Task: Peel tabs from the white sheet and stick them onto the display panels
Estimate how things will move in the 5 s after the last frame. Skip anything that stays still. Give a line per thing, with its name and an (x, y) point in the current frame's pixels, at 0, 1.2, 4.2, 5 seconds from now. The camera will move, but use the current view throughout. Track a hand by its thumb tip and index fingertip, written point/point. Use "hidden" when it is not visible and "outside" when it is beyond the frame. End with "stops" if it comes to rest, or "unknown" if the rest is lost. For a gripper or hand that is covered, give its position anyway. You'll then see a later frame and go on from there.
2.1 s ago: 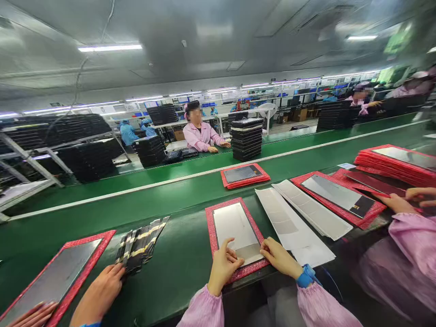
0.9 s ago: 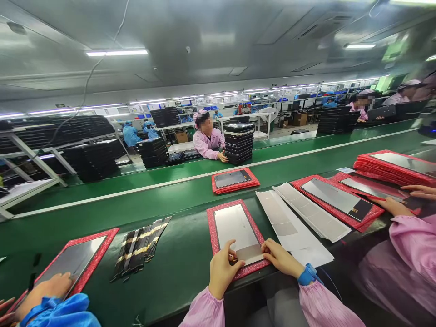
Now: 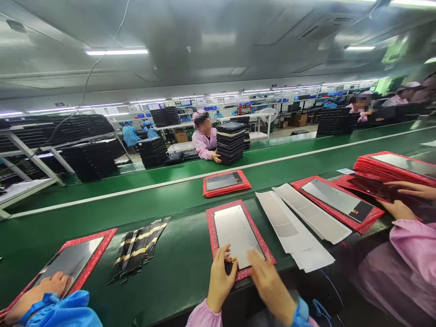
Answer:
left hand: (234, 260)/(232, 244) (230, 270)/(226, 247) (235, 240)/(229, 228) (293, 241)/(283, 227)
right hand: (254, 272)/(247, 254) (245, 267)/(242, 247) (286, 253)/(276, 251) (290, 233)/(286, 231)

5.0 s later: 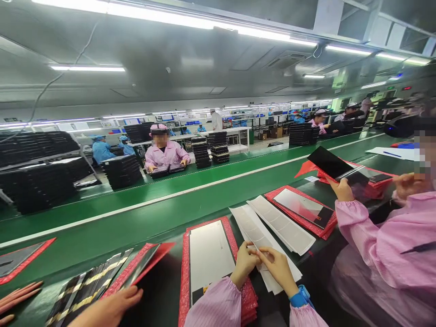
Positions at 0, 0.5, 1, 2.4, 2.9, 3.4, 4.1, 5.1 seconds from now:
grey adhesive tab: (260, 245) (261, 249) (261, 249) (220, 270) (225, 285) stops
left hand: (264, 261)/(255, 245) (261, 258)/(257, 247) (255, 261)/(256, 241) (213, 271)/(217, 275) (214, 286)/(214, 296) (215, 285)/(210, 271) (216, 286)/(209, 267) (214, 289)/(208, 266)
right hand: (260, 251)/(258, 250) (260, 248)/(256, 249) (259, 241)/(260, 246) (237, 262)/(239, 266) (237, 272)/(239, 278) (237, 276)/(236, 260) (238, 280)/(236, 262) (239, 280)/(238, 269)

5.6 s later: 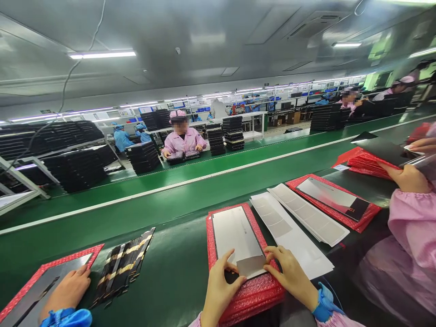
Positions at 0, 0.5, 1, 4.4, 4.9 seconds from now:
display panel on red bubble sleeve: (239, 243) (239, 243) (239, 243) hidden outside
left hand: (242, 276)/(235, 249) (242, 267)/(239, 246) (239, 257)/(237, 244) unknown
right hand: (268, 263)/(264, 252) (273, 277)/(261, 272) (247, 293)/(239, 288) unknown

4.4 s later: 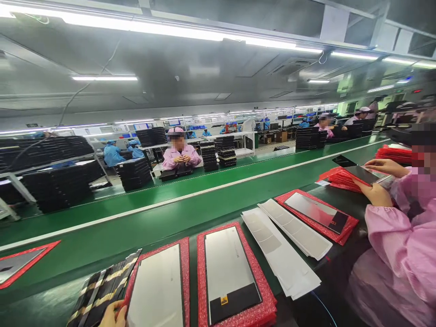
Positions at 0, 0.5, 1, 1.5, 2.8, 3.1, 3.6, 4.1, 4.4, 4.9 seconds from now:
grey adhesive tab: hidden hidden (273, 252) (271, 249) (246, 262) (246, 264) (242, 273) (244, 291) stops

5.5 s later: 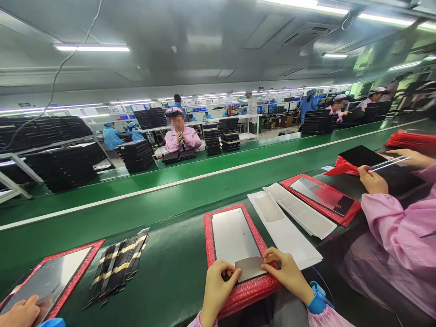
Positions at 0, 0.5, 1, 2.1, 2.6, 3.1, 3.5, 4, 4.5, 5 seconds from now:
left hand: (240, 269)/(237, 277) (240, 269)/(237, 277) (240, 278)/(236, 276) (236, 272)/(238, 275) (236, 274)/(240, 274) (235, 273)/(238, 273) (238, 273)/(238, 273) (237, 269)/(237, 274) (237, 268)/(237, 273) (214, 263)/(214, 257)
right hand: (264, 264)/(264, 260) (263, 265)/(264, 263) (265, 265)/(263, 263) (254, 286)/(258, 268) (241, 298)/(238, 286) unknown

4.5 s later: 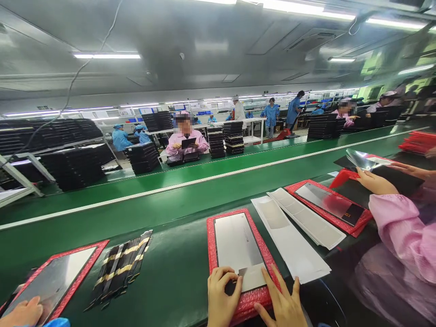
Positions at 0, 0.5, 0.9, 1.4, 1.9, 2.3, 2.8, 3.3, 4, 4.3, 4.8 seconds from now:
display panel on red bubble sleeve: (240, 252) (240, 252) (240, 252) (194, 271) (177, 267) stops
grey adhesive tab: (253, 277) (253, 277) (253, 277) (198, 305) hidden hidden hidden hidden hidden hidden hidden
left hand: (241, 277)/(240, 282) (217, 270)/(216, 264) (213, 259)/(210, 256) (166, 274)/(167, 268) (224, 249)/(225, 239) (271, 230)/(268, 220) (278, 228)/(274, 224) (281, 229)/(275, 226) (281, 229)/(272, 225) (281, 229)/(272, 224) (274, 231)/(271, 222)
right hand: (258, 303)/(262, 274) (229, 314)/(231, 280) (271, 295)/(274, 268) (286, 278)/(285, 256) (275, 225)/(271, 218) (278, 224)/(274, 220) (275, 223)/(273, 223) stops

